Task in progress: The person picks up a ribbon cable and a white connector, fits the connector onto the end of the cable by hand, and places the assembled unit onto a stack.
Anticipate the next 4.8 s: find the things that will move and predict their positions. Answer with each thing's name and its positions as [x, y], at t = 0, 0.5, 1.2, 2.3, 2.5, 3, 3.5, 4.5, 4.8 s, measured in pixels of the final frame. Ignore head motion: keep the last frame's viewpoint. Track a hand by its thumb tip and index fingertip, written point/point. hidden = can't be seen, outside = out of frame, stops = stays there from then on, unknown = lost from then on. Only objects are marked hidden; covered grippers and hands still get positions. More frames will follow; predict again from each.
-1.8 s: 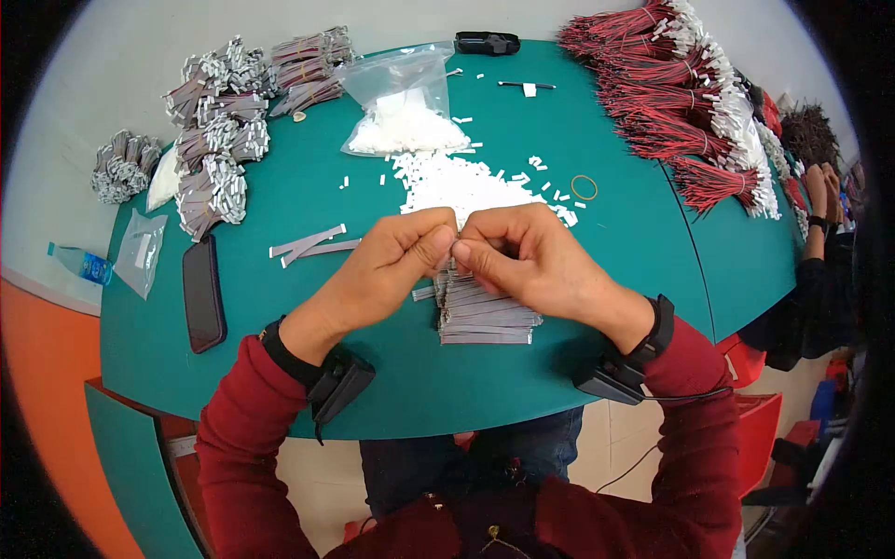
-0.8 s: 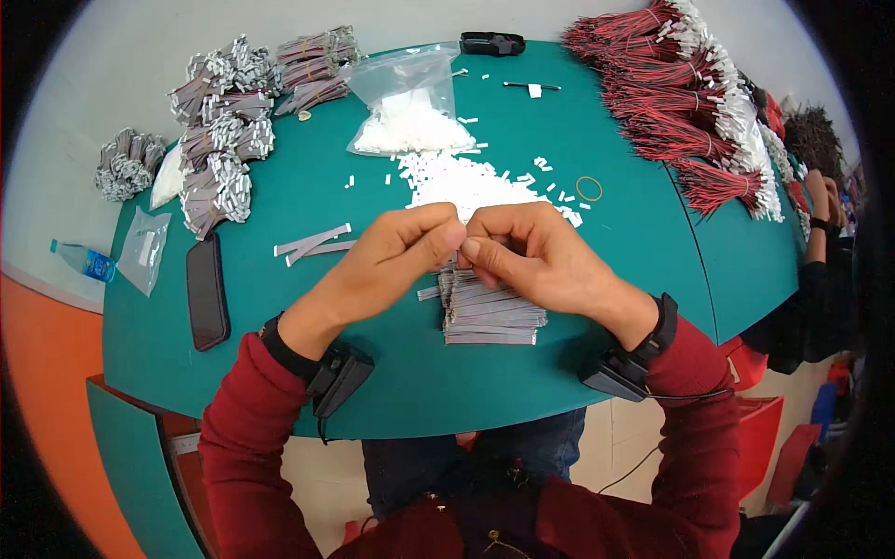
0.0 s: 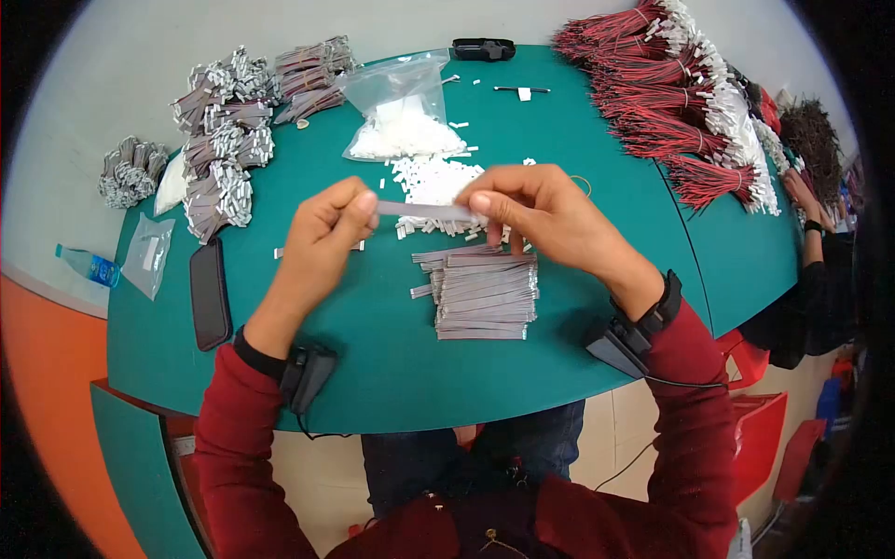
grey ribbon cable: [424, 211] [324, 248] [345, 247] [313, 253] stops
grey ribbon cable: hidden [466, 258] [475, 256] [458, 223] [460, 225] [462, 239] [474, 245] [472, 235] [472, 234]
left hand: [375, 196]/[368, 229] [292, 236]/[278, 263] [328, 257]/[320, 246] [447, 213]/[453, 207] [446, 212]/[453, 211] [439, 206]/[446, 202] [444, 210]/[455, 215] [437, 213]/[449, 209] [434, 210]/[450, 211]
right hand: [472, 199]/[472, 217] [495, 256]/[495, 247] [505, 252]/[506, 246] [466, 218]/[464, 231] [460, 220]/[458, 231] [459, 227]/[455, 243] [460, 220]/[460, 239] [463, 212]/[457, 230] [464, 210]/[457, 225]

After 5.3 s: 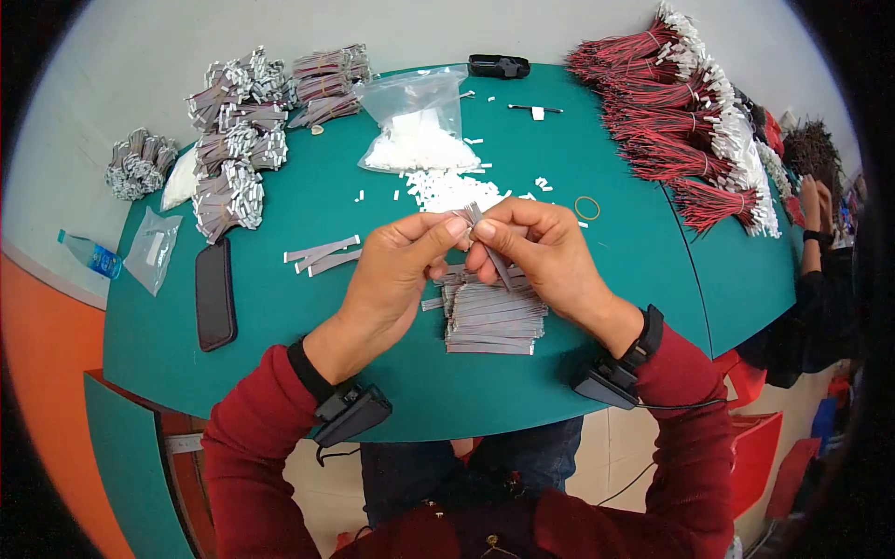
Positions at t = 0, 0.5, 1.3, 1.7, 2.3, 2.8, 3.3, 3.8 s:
left hand: [455, 225]/[469, 224] [456, 224]/[464, 231] [461, 226]/[464, 225] [458, 224]/[464, 221] [460, 222]/[468, 234] [459, 221]/[470, 232] [436, 246]/[431, 235] [436, 243]/[435, 237]

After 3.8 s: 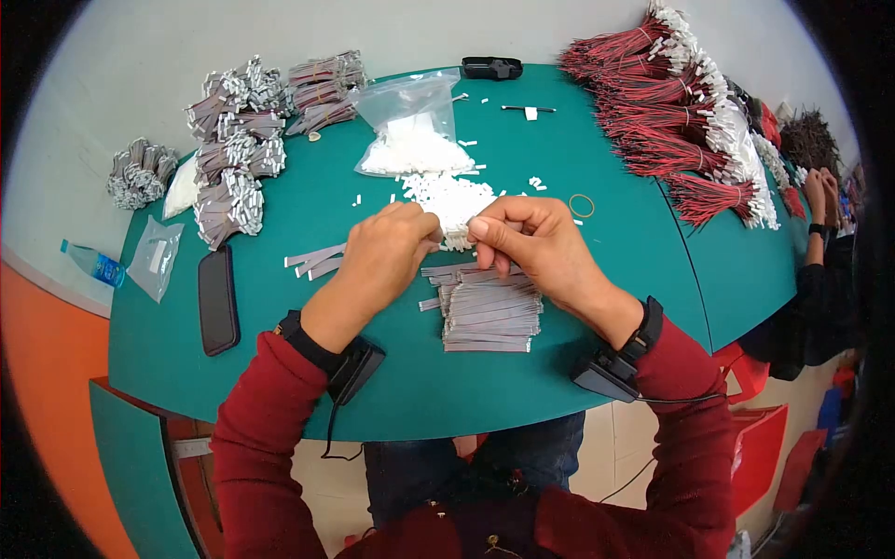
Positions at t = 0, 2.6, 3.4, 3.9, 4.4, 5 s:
small white connector: [436, 243] [455, 240] [458, 240] [460, 240] stops
left hand: [431, 245]/[430, 239] [447, 233]/[464, 232] [450, 235]/[466, 230] [455, 237]/[466, 230] stops
right hand: [478, 223]/[475, 243] [466, 247]/[472, 267] [467, 244]/[474, 266] [469, 246]/[476, 266] [470, 249]/[486, 271] [471, 242]/[485, 268]

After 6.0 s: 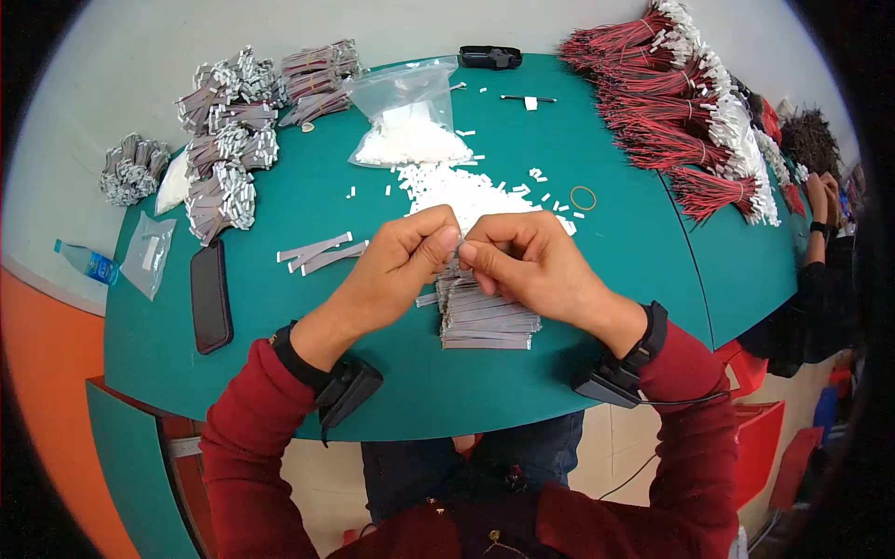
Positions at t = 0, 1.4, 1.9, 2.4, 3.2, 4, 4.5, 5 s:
grey ribbon cable: [459, 254] [493, 200] [466, 248] [468, 253] [469, 243] [474, 231] [474, 231] [465, 234]
small white connector: hidden [488, 257] [483, 291] [488, 287] hidden hidden hidden hidden
left hand: [457, 232]/[447, 260] [473, 254]/[460, 247] [457, 228]/[463, 220] [448, 223]/[455, 218] [452, 226]/[459, 226] [435, 236]/[436, 228] [445, 238]/[439, 232] [437, 218]/[449, 215]
right hand: [466, 252]/[483, 280] [495, 197]/[481, 213] [464, 244]/[460, 257] [461, 240]/[457, 256] [468, 232]/[464, 251] [481, 218]/[473, 234] [479, 220]/[471, 237] [473, 234]/[471, 250]

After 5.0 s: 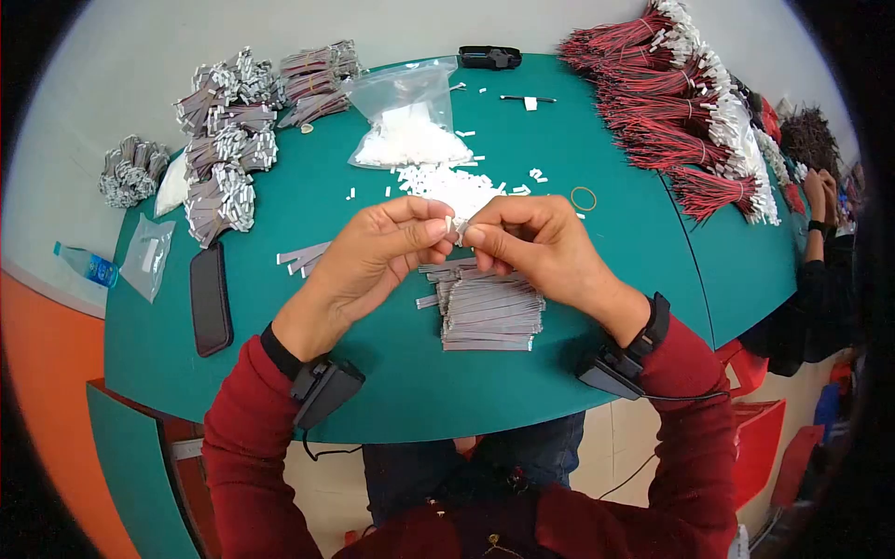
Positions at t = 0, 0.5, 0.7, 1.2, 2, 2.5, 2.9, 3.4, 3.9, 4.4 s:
grey ribbon cable: [466, 236] [464, 240] [464, 241] [464, 241] [465, 241] [467, 241] [470, 243] [466, 240] [457, 254] [462, 255]
small white connector: [449, 224] [451, 233] [453, 234] [454, 235] [455, 237] [456, 237] [461, 238] [464, 232] hidden hidden
left hand: [438, 220]/[450, 216] [440, 227]/[453, 224] [445, 228]/[457, 224] [445, 229]/[455, 227] [447, 231]/[457, 229] [447, 231]/[457, 229] [455, 234]/[458, 227] [454, 235]/[460, 225] [451, 232]/[434, 258] [460, 232]/[448, 264]
right hand: [474, 236]/[472, 252] [470, 245]/[471, 261] [469, 248]/[470, 264] [470, 247]/[472, 263] [468, 246]/[470, 262] [468, 244]/[470, 263] [469, 245]/[480, 267] [471, 245]/[476, 264] [465, 257]/[474, 280] [467, 256]/[476, 281]

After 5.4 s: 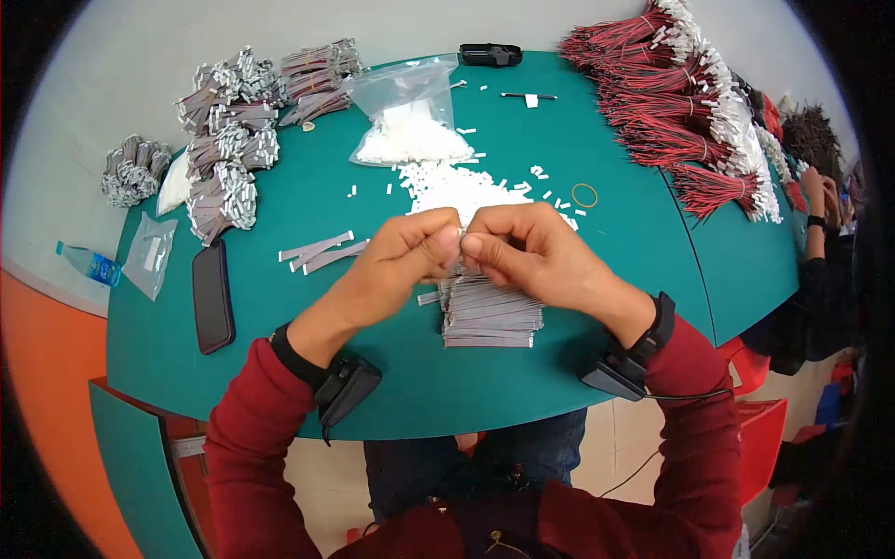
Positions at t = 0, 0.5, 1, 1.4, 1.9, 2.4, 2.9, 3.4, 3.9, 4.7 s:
grey ribbon cable: [461, 246] [458, 247] [450, 229] [320, 236] [320, 239] stops
grey ribbon cable: hidden hidden hidden [478, 263] [480, 263] [481, 231] [481, 250] [466, 235] [462, 241] [465, 233]
left hand: [459, 232]/[444, 265] [457, 232]/[438, 257] [426, 206]/[416, 239] [289, 226]/[283, 255] [359, 231]/[339, 236] [454, 225]/[454, 214] [454, 230]/[457, 221] [454, 227]/[458, 224] [446, 217]/[453, 214] [442, 210]/[449, 220]
right hand: [468, 247]/[477, 271] [466, 255]/[475, 281] [478, 236]/[479, 255] [502, 262]/[502, 252] [514, 258]/[514, 252] [487, 221]/[487, 239] [476, 235]/[472, 266] [469, 238]/[466, 262] [465, 242]/[459, 261] [473, 225]/[473, 253]

